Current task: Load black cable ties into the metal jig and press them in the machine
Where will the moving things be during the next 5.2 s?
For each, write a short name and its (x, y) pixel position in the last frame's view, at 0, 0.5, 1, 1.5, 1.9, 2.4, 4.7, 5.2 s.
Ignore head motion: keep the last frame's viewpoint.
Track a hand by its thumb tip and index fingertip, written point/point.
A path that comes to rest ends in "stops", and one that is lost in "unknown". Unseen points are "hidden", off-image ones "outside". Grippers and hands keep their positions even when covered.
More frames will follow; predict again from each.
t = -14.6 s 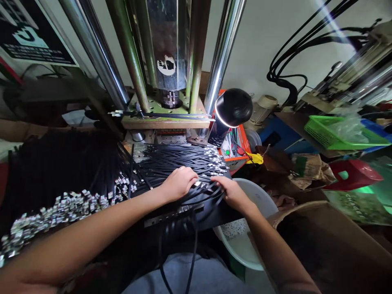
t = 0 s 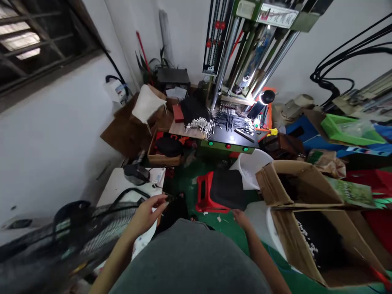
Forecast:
slotted metal jig bar: (244, 136) (244, 136) (244, 136) (244, 136) (245, 135) (237, 134) (236, 130) (236, 130)
left hand: (167, 204)/(169, 197) (184, 126)/(185, 128) (202, 117)/(203, 120) (234, 127)/(236, 125) (242, 132)/(242, 130) (234, 132)/(235, 130) unknown

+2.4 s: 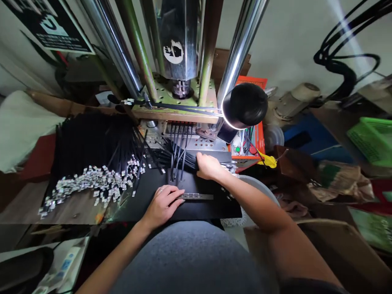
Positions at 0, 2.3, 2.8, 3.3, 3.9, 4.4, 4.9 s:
slotted metal jig bar: hidden (177, 130) (185, 137) (193, 144) (197, 164) (202, 163) (184, 179)
right hand: (203, 172)/(202, 161) (190, 129)/(189, 130) unknown

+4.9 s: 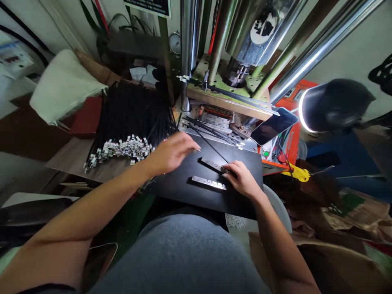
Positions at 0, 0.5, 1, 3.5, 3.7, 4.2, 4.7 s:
slotted metal jig bar: (214, 167) (220, 171) (217, 171) (206, 174) (203, 175) (200, 174) (193, 170)
handful of black cable ties: hidden (140, 171) (264, 192) (239, 206) (227, 202) (217, 202) (217, 199)
left hand: (191, 149)/(200, 147) (108, 186)/(124, 178) (191, 162)/(200, 166) (182, 168)/(188, 173) (191, 170)/(194, 173) (187, 164)/(196, 165) (174, 162)/(178, 155)
right hand: (224, 173)/(222, 168) (177, 167)/(177, 164) (274, 182)/(270, 178) (254, 176)/(241, 176) (212, 177)/(211, 178) (214, 178)/(208, 179) (215, 177)/(210, 178)

